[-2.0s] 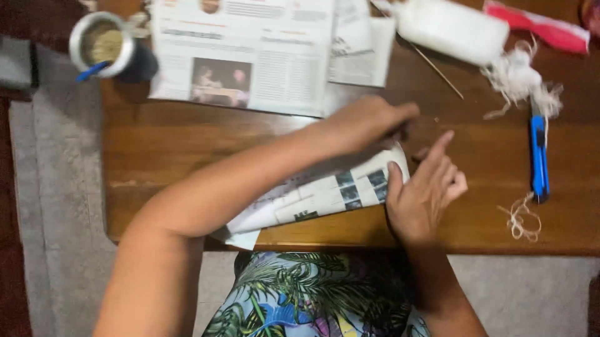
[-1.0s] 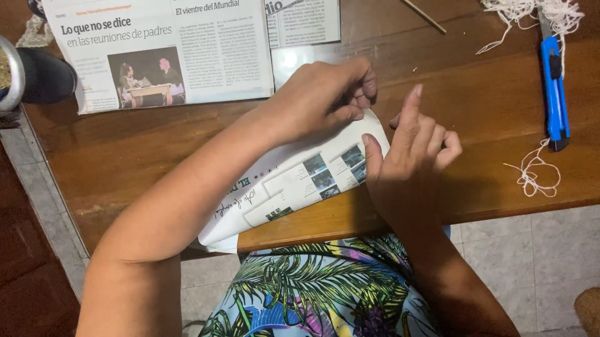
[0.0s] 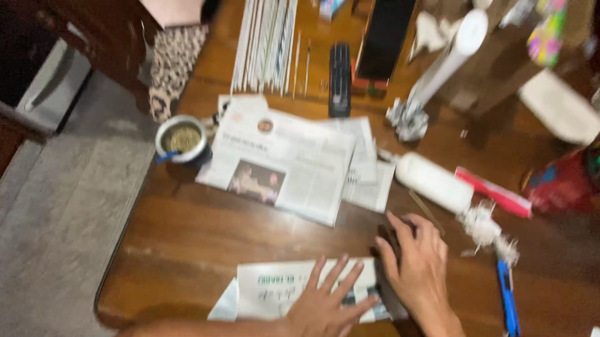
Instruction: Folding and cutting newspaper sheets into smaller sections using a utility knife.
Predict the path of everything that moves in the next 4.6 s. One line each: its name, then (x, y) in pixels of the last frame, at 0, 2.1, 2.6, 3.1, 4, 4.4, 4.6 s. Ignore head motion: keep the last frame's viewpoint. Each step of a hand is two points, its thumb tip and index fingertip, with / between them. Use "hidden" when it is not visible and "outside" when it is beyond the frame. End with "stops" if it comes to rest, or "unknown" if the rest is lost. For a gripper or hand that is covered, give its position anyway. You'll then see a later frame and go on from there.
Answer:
folded El Diario newspaper sheet: (314, 290) (306, 275) (311, 284) (322, 287) (326, 293) stops
black smartphone: (385, 37) (386, 26) (358, 13) hidden hidden hidden hidden
left hand: (358, 319)/(378, 297) (365, 280)/(371, 271) (356, 306)/(372, 291) (357, 327)/(378, 302) (357, 326)/(381, 301) (356, 320)/(380, 296) (357, 320)/(380, 296)
right hand: (381, 242)/(390, 216) (360, 43)/(411, 33) (316, 80)/(332, 54) (400, 303)/(411, 284) (398, 304)/(397, 279) (396, 308)/(402, 287) (397, 310)/(405, 291)

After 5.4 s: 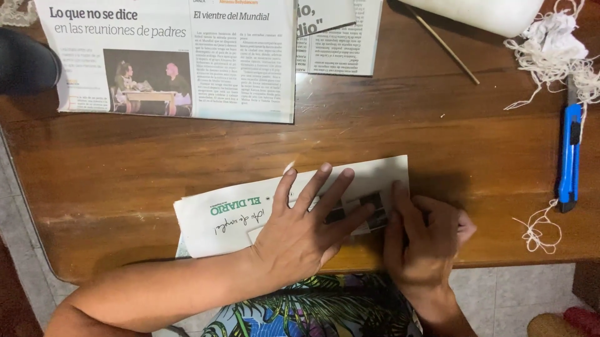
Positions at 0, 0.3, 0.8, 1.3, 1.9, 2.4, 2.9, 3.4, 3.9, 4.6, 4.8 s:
folded El Diario newspaper sheet: (295, 210) (296, 210) (295, 211) (292, 215) (291, 213) (291, 213) (288, 220) (286, 221) (287, 220) (288, 225) (289, 227)
left hand: (341, 240)/(371, 208) (341, 238)/(372, 208) (348, 249)/(366, 215) (328, 211)/(303, 171) (309, 186)/(300, 180) (304, 185)/(292, 184) (279, 208)/(294, 189) (285, 201)/(292, 189) (288, 209)/(294, 186) (289, 261)/(281, 202) (267, 260)/(251, 212)
right hand: (398, 212)/(399, 184) (397, 212)/(404, 185) (380, 211)/(390, 183) (365, 216)/(382, 168) (363, 217)/(378, 170) (360, 219)/(380, 170) (358, 219)/(381, 168) (358, 220)/(381, 171) (360, 221)/(378, 173) (349, 237)/(373, 179) (351, 237)/(374, 179)

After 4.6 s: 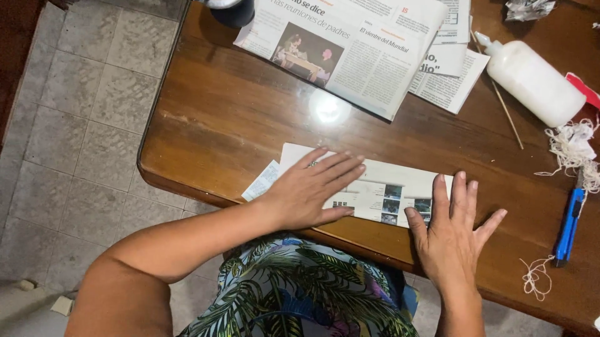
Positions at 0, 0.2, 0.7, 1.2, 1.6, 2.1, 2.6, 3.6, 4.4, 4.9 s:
folded El Diario newspaper sheet: (361, 187) (363, 188) (361, 189) (362, 188) (345, 206) (332, 205) (324, 198) (332, 186) (365, 166) (371, 171)
left hand: (353, 214)/(366, 167) (334, 208)/(344, 164) (274, 200)/(288, 167) (405, 233)/(421, 197) (366, 251)/(397, 233) (380, 258)/(389, 260) (382, 257)/(378, 257) (306, 196)/(298, 202) (383, 197)/(405, 206) (443, 206)/(470, 196)
right hand: (409, 211)/(440, 176) (411, 211)/(439, 178) (410, 212)/(441, 177) (415, 212)/(443, 177) (400, 253)/(410, 224) (416, 271)/(405, 264) (397, 256)/(397, 257) (411, 246)/(411, 250) (424, 236)/(427, 231) (454, 229)/(460, 238)

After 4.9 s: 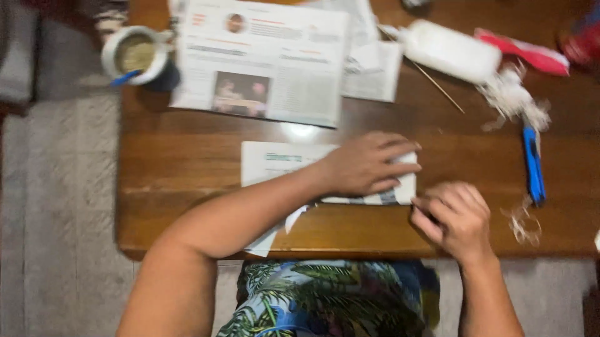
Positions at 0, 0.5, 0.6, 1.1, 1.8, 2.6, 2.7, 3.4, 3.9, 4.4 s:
folded El Diario newspaper sheet: (328, 173) (332, 174) (332, 175) (341, 172) (332, 173) (329, 173) (330, 173) (331, 172) (321, 171) (320, 174)
blue utility knife: (532, 163) (537, 157) (531, 158) (487, 202) (448, 214) (444, 208) (445, 208) (451, 211) (447, 206) (442, 199)
left hand: (401, 183)/(418, 166) (407, 176)/(404, 144) (407, 175)/(404, 149) (396, 177)/(392, 173) (396, 202)/(422, 178) (397, 206)/(425, 201) (398, 207)/(427, 202) (398, 202)/(428, 177) (391, 191)/(417, 168) (393, 188)/(411, 175)
right hand: (417, 200)/(425, 207) (531, 170)/(550, 168) (536, 173)/(553, 171) (488, 203)/(495, 192) (450, 215)/(443, 205) (448, 207)/(442, 198) (448, 206)/(443, 197) (448, 212)/(453, 200) (462, 205)/(451, 172) (426, 199)/(387, 197)

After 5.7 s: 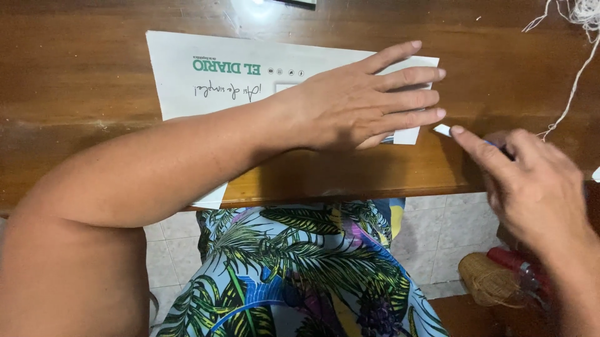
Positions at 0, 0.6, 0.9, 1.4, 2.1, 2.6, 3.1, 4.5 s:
folded El Diario newspaper sheet: (292, 94) (299, 94) (300, 94) (299, 94) (297, 93) (299, 93) (304, 93) (333, 105)
blue utility knife: (487, 147) (474, 156) (482, 142) (470, 156) (457, 153) (424, 157) (373, 152) (333, 148)
left hand: (393, 137)/(446, 111) (386, 139)/(438, 129) (397, 137)/(433, 130) (390, 137)/(446, 128) (401, 133)/(443, 116) (403, 131)/(446, 112) (402, 128)/(442, 107) (308, 120)/(336, 116)
right hand: (492, 167)/(458, 132) (485, 171)/(449, 141) (475, 157)/(476, 131) (459, 160)/(452, 142) (448, 154)/(447, 140) (416, 161)/(425, 159) (376, 152)/(375, 154) (328, 151)/(330, 147)

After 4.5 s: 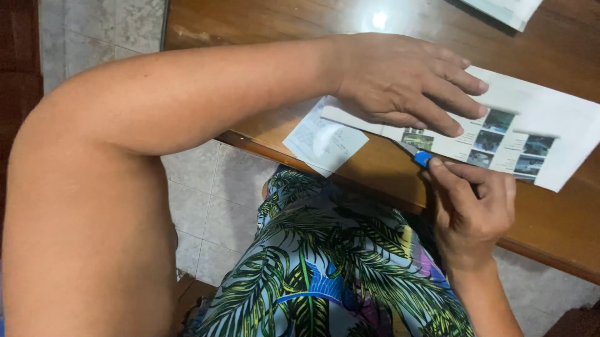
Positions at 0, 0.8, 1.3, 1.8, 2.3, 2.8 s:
folded El Diario newspaper sheet: (459, 122) (473, 130) (416, 114) (435, 18) outside outside
blue utility knife: (433, 165) (350, 142) outside outside stops
newspaper with 'Lo que no se dice' headline: (502, 11) (502, 11) (502, 11) (502, 11) outside (404, 130)
left hand: (426, 129)/(456, 134) (443, 139)/(478, 139) (366, 118)/(373, 72) outside unknown
right hand: (429, 166)/(435, 163) (346, 147)/(352, 141) outside (551, 68)/outside outside (495, 205)/(500, 199)

